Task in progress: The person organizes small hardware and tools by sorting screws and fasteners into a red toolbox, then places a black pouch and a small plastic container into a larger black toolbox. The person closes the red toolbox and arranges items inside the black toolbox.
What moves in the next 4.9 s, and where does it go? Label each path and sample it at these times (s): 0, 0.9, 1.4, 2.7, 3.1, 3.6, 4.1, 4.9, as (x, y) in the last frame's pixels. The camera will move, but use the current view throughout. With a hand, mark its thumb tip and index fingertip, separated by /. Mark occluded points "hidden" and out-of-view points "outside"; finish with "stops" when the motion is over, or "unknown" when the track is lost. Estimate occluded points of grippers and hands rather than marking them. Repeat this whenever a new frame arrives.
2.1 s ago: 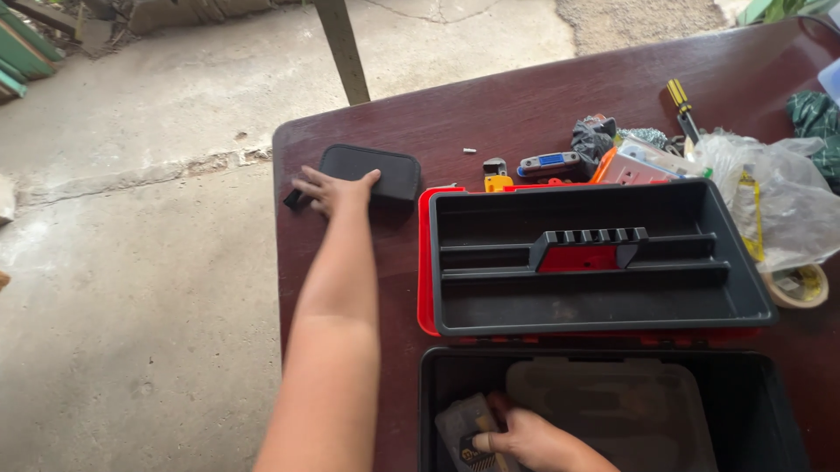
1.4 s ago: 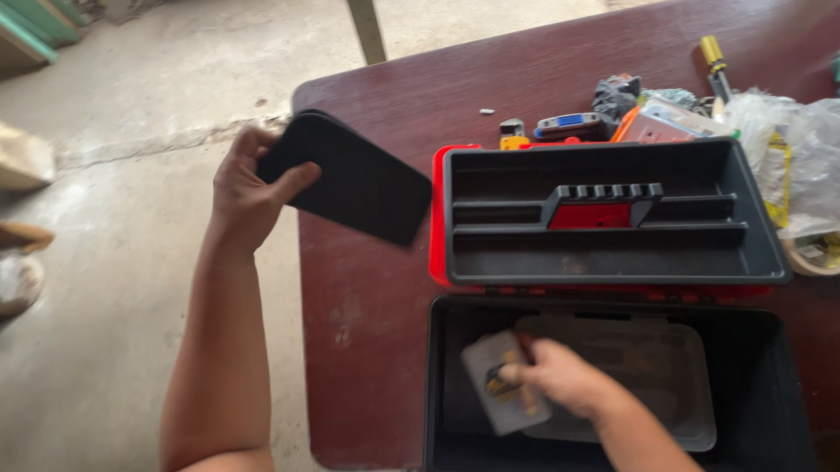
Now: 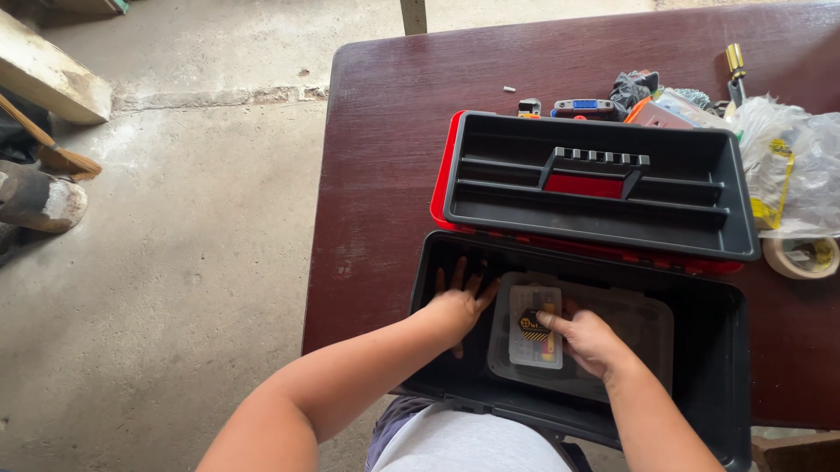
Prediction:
small clear plastic case with black and yellow label: (535, 326) (540, 329) (518, 307) (462, 291) (335, 269) stops
black toolbox with red lid: (584, 299) (584, 299) (584, 299) (584, 299) (558, 310) (517, 306) (420, 258) (415, 258)
black tool tray with handle: (597, 185) (597, 185) (597, 185) (597, 185) (589, 201) (544, 198) (418, 161) (430, 153)
left hand: (458, 361)/(501, 278) (472, 367)/(467, 283) (481, 330)/(469, 296) (446, 331)/(464, 291) (453, 308)/(453, 274) (405, 226)/(400, 211) (295, 214)/(289, 200) (319, 195)/(304, 175)
right hand: (538, 320)/(544, 310) (539, 321)/(549, 312) (516, 297)/(528, 299) (472, 290)/(489, 267) (714, 247)/(750, 241) (677, 255)/(679, 245) (531, 185)/(547, 179) (637, 183)/(645, 175)

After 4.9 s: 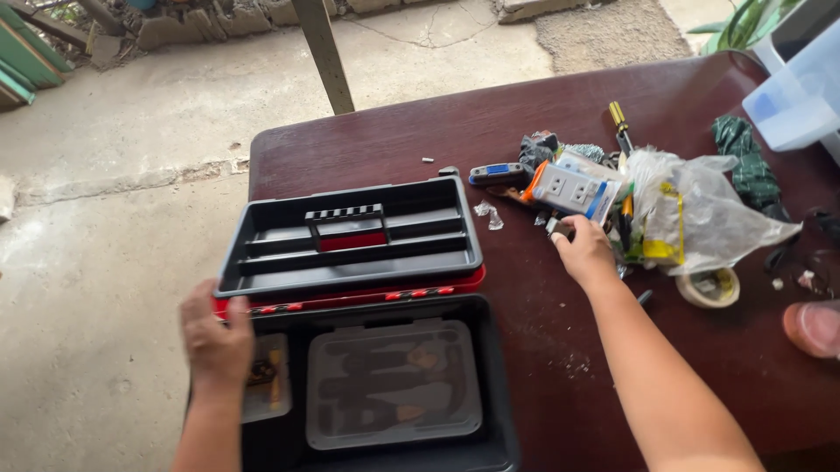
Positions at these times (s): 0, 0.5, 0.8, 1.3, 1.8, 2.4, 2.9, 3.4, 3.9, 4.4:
white outlet in orange and blue packet: (570, 190) (565, 188) (535, 263) stops
blue and silver digital hand scale: (499, 173) (499, 173) (499, 173) (496, 170) (492, 151) (454, 396) (473, 402) stops
rusty pliers with orange and black handles: hidden hidden (548, 204) (548, 204) (548, 204) (548, 204) (548, 204) (544, 203) (536, 200) (541, 239)
left hand: (236, 299)/(217, 281) (437, 332)/(425, 311) (426, 331)/(421, 312) (421, 335)/(424, 304) (416, 332)/(422, 304) (450, 380)/(448, 361) (420, 355)/(402, 347) (419, 358)/(390, 341) (408, 366)/(390, 328) (359, 328)/(350, 314)
right hand: (557, 234)/(563, 225) (559, 223)/(576, 188) (535, 297)/(537, 257) (509, 185)/(508, 155) (492, 161)/(503, 152) (463, 397)/(458, 359) (533, 344)/(522, 324) (579, 225)/(584, 210) (564, 213)/(572, 211) (586, 261)/(599, 249)

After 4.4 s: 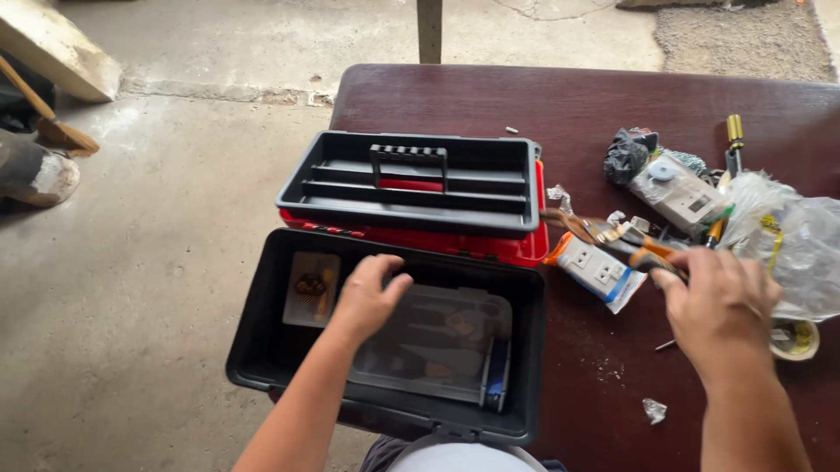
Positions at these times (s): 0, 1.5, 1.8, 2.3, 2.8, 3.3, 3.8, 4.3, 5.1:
rusty pliers with orange and black handles: (617, 240) (448, 303) stops
yellow-handled paintbrush: (717, 229) (717, 229) (712, 234) (749, 215) (608, 271) (583, 304) (591, 295) stops
black groove-joint pliers with red bands: hidden hidden hidden hidden (741, 189) (727, 217) (808, 245) (609, 297) (397, 382)
left hand: (406, 278)/(400, 262) (461, 310)/(460, 292) (563, 329)/(566, 317) (571, 337)/(572, 334) (599, 313)/(596, 317) (579, 344)/(553, 310) (671, 329)/(637, 271) (634, 381)/(605, 319) (358, 356)/(359, 345)
right hand: (658, 275)/(675, 267) (620, 296)/(625, 284) (686, 251)/(708, 242) (753, 261)/(742, 255) (648, 275)/(642, 274) (704, 250)/(704, 249) (765, 314)/(787, 328) (614, 365)/(600, 341) (423, 404)/(411, 365)

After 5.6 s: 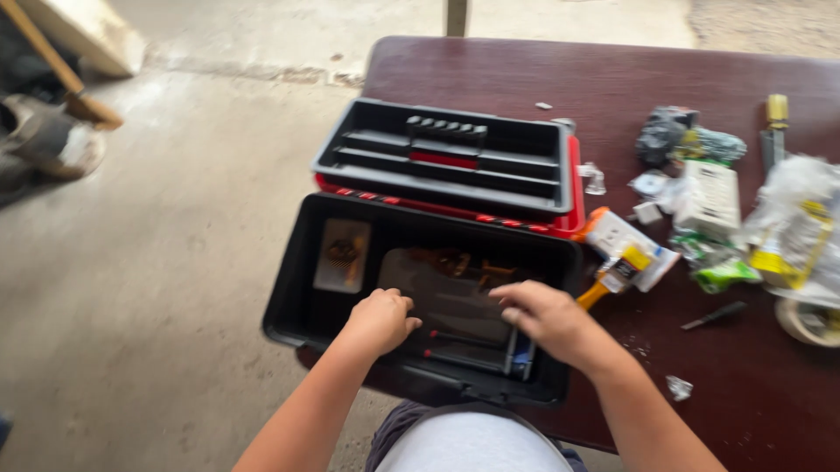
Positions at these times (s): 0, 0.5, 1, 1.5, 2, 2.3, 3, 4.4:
clear plastic bag with yellow packet: (798, 233) (798, 233) (818, 250) (821, 264) (834, 256) (823, 255) outside (789, 248)
black-handled adjustable wrench: (770, 151) (770, 151) (770, 151) (770, 151) (770, 151) (768, 165) (834, 200) (555, 298)
grey-handled pliers: hidden hidden hidden (788, 165) (788, 165) (779, 171) (786, 202) (423, 276)
left hand: (416, 321)/(407, 310) (635, 302)/(632, 289) (623, 305)/(623, 295) (614, 304)/(607, 296) (614, 301)/(605, 295) (615, 300)/(607, 294) (618, 299)/(612, 290) (395, 284)/(403, 282)
right hand: (504, 313)/(494, 295) (706, 234)/(716, 218) (764, 212)/(781, 198) (800, 222)/(772, 208) (749, 201)/(789, 196) (748, 198)/(775, 201) (782, 217)/(784, 214) (543, 307)/(526, 294)

